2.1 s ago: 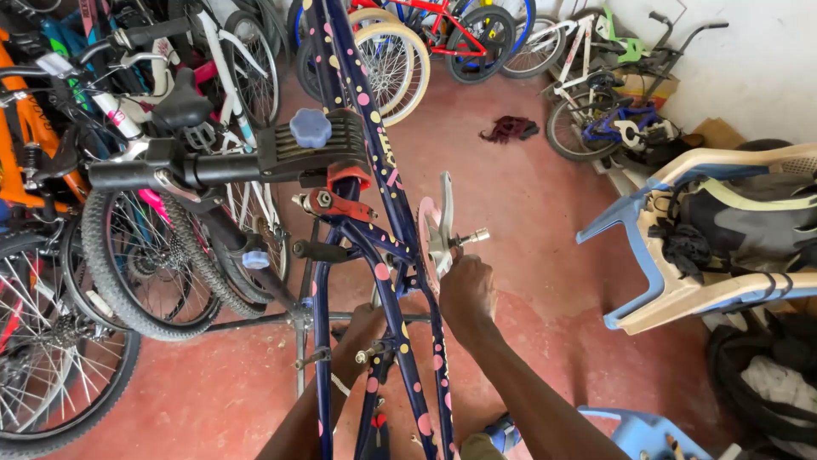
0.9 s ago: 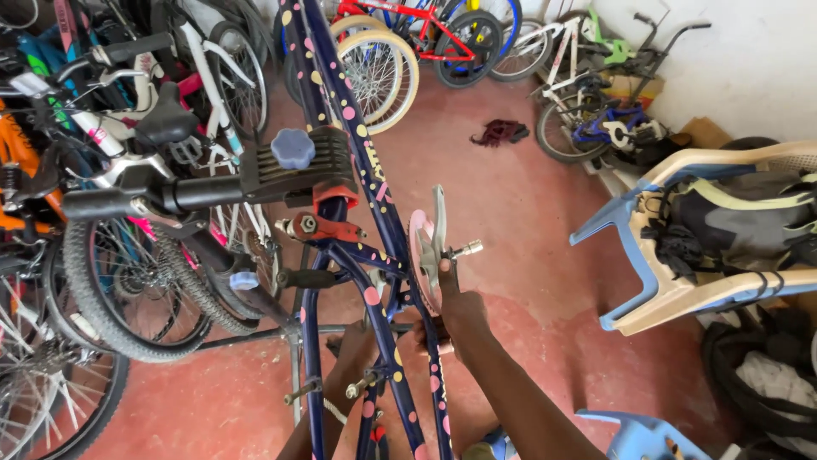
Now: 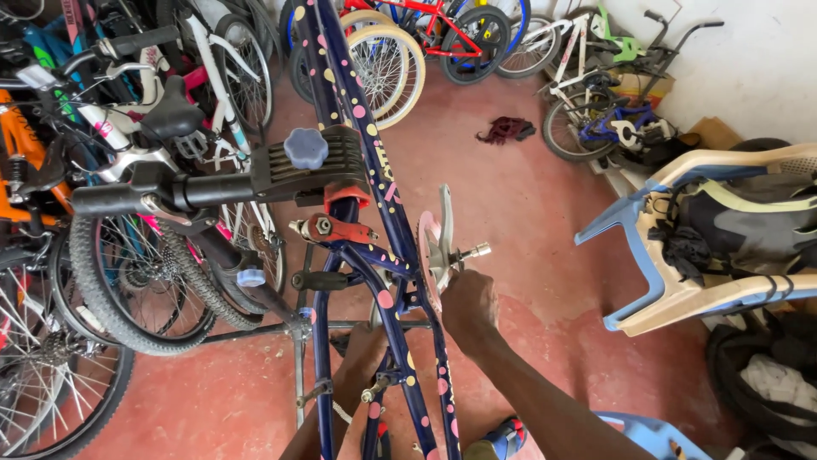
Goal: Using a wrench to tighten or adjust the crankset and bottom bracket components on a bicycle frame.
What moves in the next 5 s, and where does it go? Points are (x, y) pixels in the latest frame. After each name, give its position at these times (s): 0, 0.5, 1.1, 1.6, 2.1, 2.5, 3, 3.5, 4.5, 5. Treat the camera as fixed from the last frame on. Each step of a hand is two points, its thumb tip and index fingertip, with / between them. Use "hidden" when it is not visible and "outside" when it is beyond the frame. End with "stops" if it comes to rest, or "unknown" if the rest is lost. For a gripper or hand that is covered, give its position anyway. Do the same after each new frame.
left hand: (402, 313)/(392, 334) (384, 320)/(382, 343) (390, 341)/(389, 342) (393, 330)/(392, 306) (395, 330)/(395, 334) (401, 315)/(393, 329) (393, 317)/(390, 334) (407, 332)/(404, 337) (408, 319)/(400, 331) (399, 316)/(388, 326)
right hand: (450, 274)/(452, 297) (449, 285)/(458, 296) (464, 250)/(466, 265) (467, 223)/(462, 263) (460, 244)/(466, 223) (461, 245)/(462, 253) (457, 232)/(455, 236) (465, 253)/(465, 241) (450, 261)/(456, 267) (455, 281)/(463, 271)

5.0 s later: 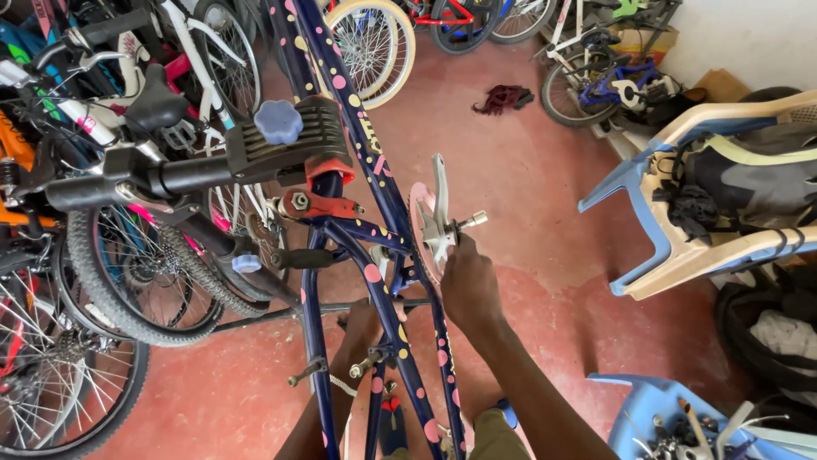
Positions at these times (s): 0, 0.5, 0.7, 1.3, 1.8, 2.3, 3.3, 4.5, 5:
crank puller wrench with black handle and silver socket: (461, 226) (462, 225) (467, 227) (457, 230) (464, 220) (459, 217) (477, 264) (469, 233) (477, 256)
crankset with pink chainring and silver arms: (431, 235) (435, 230) (437, 227) (430, 232) (438, 231) (439, 231) (434, 235) (434, 230) (459, 224)
left hand: (400, 293)/(391, 304) (399, 295)/(394, 303) (399, 306)/(394, 316) (410, 311)/(402, 275) (403, 312)/(401, 314) (401, 311)/(402, 318) (404, 318)/(404, 321) (401, 292)/(399, 298) (237, 281)/(250, 296)
right hand: (451, 252)/(460, 242) (506, 247)/(481, 258) (481, 223)/(481, 224) (442, 192)/(442, 201) (454, 191)/(456, 199) (452, 204)/(449, 209) (459, 258)/(461, 264) (447, 237)/(443, 234) (518, 206)/(492, 220)

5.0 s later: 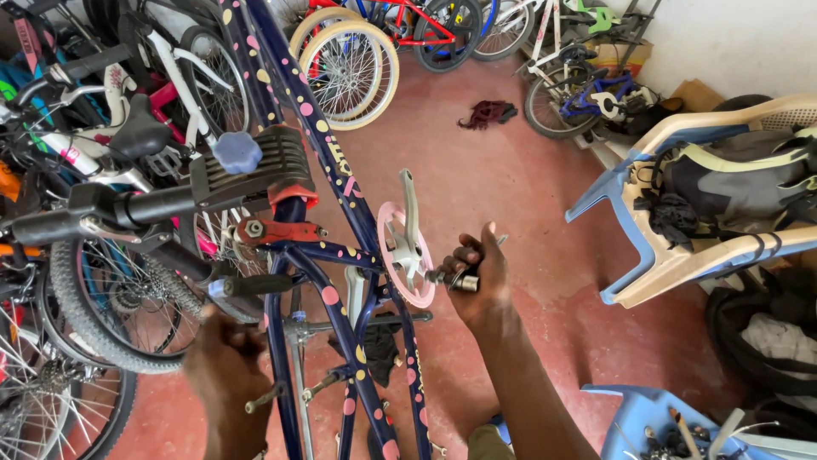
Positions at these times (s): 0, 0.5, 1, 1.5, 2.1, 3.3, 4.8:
crank puller wrench with black handle and silver socket: (457, 277) (476, 278) (497, 309) (514, 335) (498, 307) (460, 263) (441, 238)
left hand: (211, 312)/(223, 327) (413, 304)/(397, 275) (487, 344)/(496, 304) (513, 362)/(515, 334) (490, 324)/(479, 288) (432, 241)/(423, 244) (436, 215)/(421, 208)
right hand: (496, 225)/(470, 240) (497, 217)/(476, 230) (516, 219)/(483, 233) (533, 221)/(501, 245) (529, 222)/(494, 230) (467, 267)/(445, 246) (442, 240)/(437, 256)

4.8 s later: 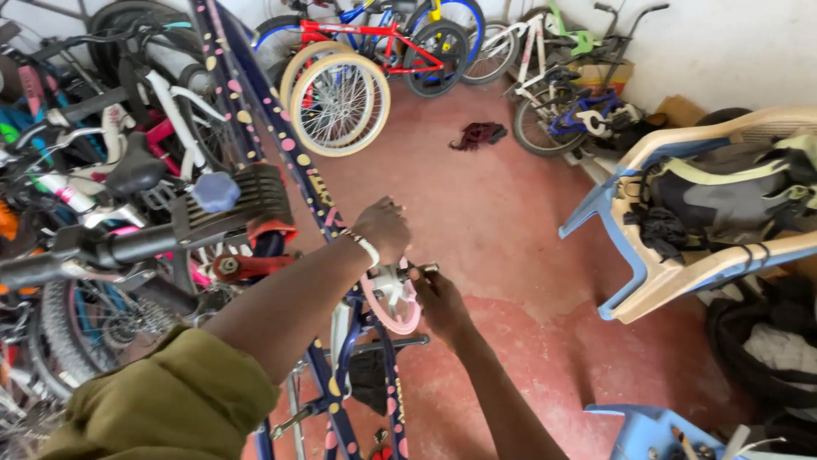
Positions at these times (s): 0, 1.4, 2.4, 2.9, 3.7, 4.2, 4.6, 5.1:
left hand: (410, 248)/(396, 242) (383, 312)/(374, 291) (378, 319)/(371, 292) (385, 316)/(369, 294) (381, 313)/(370, 299) (378, 316)/(369, 301) (383, 316)/(369, 293) (381, 296)/(374, 286)
right hand: (417, 273)/(414, 289) (404, 280)/(398, 279) (420, 271)/(408, 276) (395, 286)/(397, 271) (396, 284)/(400, 275) (399, 291)/(403, 281) (401, 293)/(405, 279) (410, 286)/(409, 270)

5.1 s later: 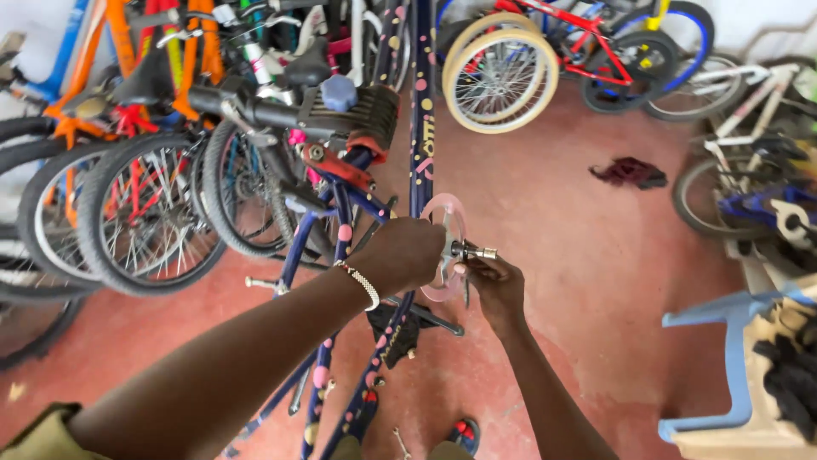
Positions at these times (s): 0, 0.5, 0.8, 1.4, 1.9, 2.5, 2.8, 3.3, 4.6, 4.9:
crank puller wrench with black handle and silver socket: (467, 253) (461, 254) (476, 244) (473, 246) (473, 247) (467, 250) (476, 263) (482, 245) (467, 260) (468, 263)
left hand: (427, 258)/(427, 246) (444, 281)/(421, 280) (433, 281)/(415, 278) (447, 287)/(388, 274) (443, 300)/(413, 310) (433, 294)/(417, 310) (449, 306)/(427, 312) (440, 305)/(428, 320) (446, 307)/(417, 320) (445, 305)/(417, 316)
right hand: (462, 269)/(470, 254) (452, 264)/(451, 266) (479, 259)/(466, 256) (480, 255)/(467, 241) (468, 241)/(471, 241) (474, 252)/(467, 256) (479, 270)/(472, 284) (490, 240)/(475, 240) (464, 259)/(476, 248) (466, 267)/(480, 292)

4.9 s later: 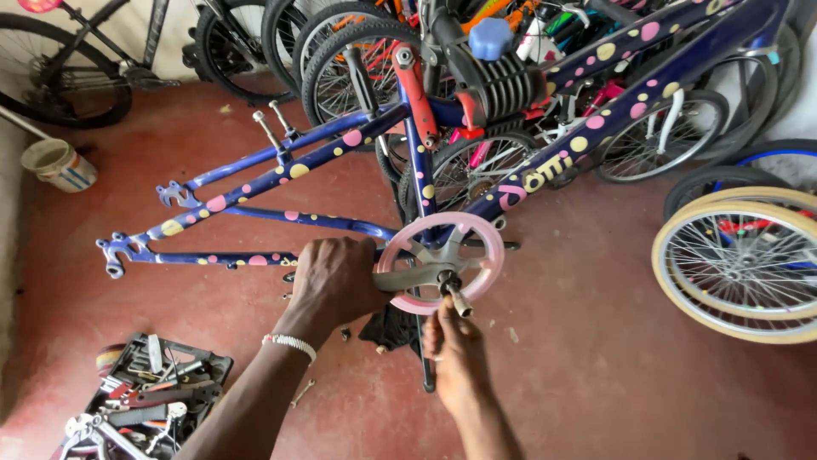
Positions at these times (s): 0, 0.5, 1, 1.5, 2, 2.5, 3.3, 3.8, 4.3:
left hand: (390, 290)/(362, 267) (391, 284)/(363, 259) (400, 285)/(372, 264) (402, 281)/(368, 271) (395, 292)/(368, 266) (403, 280)/(373, 269) (466, 314)/(380, 253) (458, 314)/(381, 252) (468, 312)/(380, 256)
right hand: (448, 292)/(431, 325) (453, 270)/(483, 281) (454, 298)/(423, 319) (470, 296)/(472, 295) (464, 274)/(497, 286) (460, 297)/(440, 335) (448, 293)/(429, 317) (424, 303)/(413, 291) (463, 314)/(450, 304)

